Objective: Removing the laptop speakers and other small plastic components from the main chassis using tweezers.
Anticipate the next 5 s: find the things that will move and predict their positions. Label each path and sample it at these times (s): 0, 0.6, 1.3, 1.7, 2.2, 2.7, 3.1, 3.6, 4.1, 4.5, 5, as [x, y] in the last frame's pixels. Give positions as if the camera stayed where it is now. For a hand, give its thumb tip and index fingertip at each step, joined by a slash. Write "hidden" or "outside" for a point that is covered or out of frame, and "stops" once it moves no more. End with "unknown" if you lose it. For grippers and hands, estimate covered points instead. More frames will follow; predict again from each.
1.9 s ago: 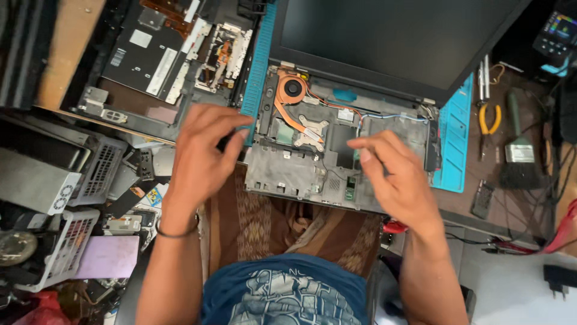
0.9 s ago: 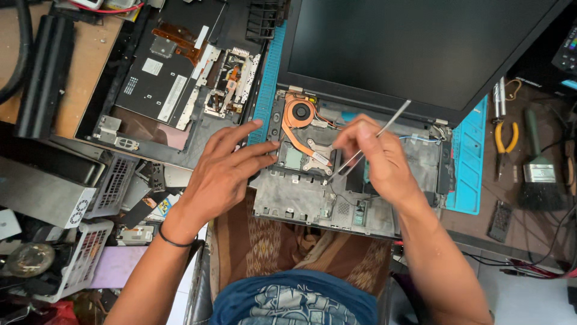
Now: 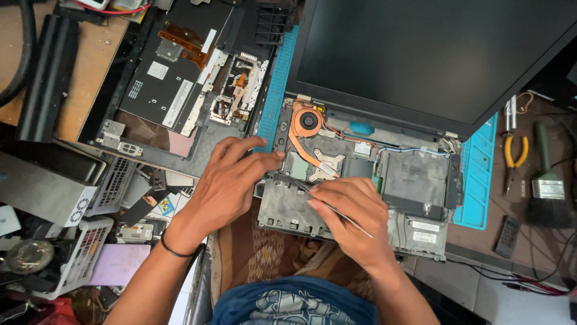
metal tweezers: [334, 209] [325, 207] [322, 219] [341, 217] [365, 228] [350, 227] [344, 223] [346, 224] [342, 221] [342, 208] [345, 199]
left hand: [254, 172]/[281, 173] [247, 171]/[276, 173] [253, 177]/[281, 182] [253, 181]/[281, 183] [256, 182]/[282, 184] stops
right hand: [312, 206]/[311, 202] [302, 200]/[300, 197] [300, 209]/[296, 206] [317, 212]/[311, 206] [338, 221]/[336, 215] [328, 222]/[324, 220] [329, 216]/[319, 211] [328, 217]/[317, 215] [326, 215]/[315, 213] [320, 207]/[313, 205] [325, 203]/[318, 204]

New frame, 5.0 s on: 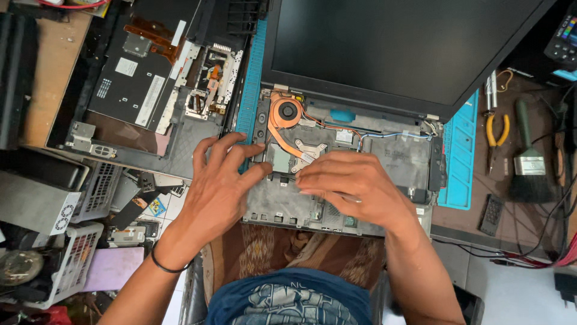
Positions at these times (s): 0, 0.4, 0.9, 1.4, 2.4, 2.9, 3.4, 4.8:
metal tweezers: [325, 189] [335, 180] [359, 202] [358, 220] [356, 217] [361, 215] [355, 209] [364, 206]
left hand: [237, 179]/[268, 178] [242, 183]/[269, 180] [255, 183]/[269, 180] [261, 203]/[289, 180] [264, 202]/[289, 180] [264, 203]/[297, 184] stops
right hand: [305, 195]/[297, 196] [315, 186]/[306, 185] [333, 205]/[326, 203] [335, 215]/[338, 209] [337, 210]/[334, 209] [336, 212]/[336, 208] [335, 209]/[333, 206] [341, 203]/[341, 203]

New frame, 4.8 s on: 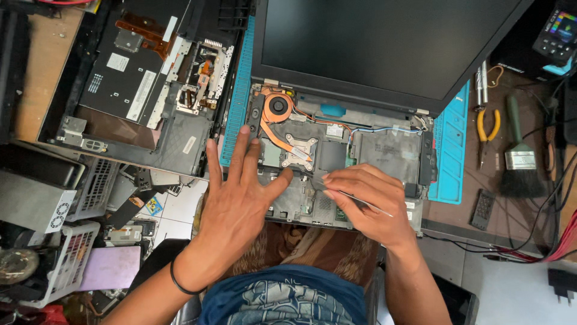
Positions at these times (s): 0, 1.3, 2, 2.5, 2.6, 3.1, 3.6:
metal tweezers: [350, 197] [346, 196] [343, 204] [344, 198] [343, 198] [346, 183] [358, 178]
right hand: [327, 194]/[327, 194] [323, 194]/[321, 194] [327, 200]/[318, 200] [324, 199]/[320, 198] [324, 199]/[320, 197] [322, 185]/[322, 182] [335, 179]/[336, 176]

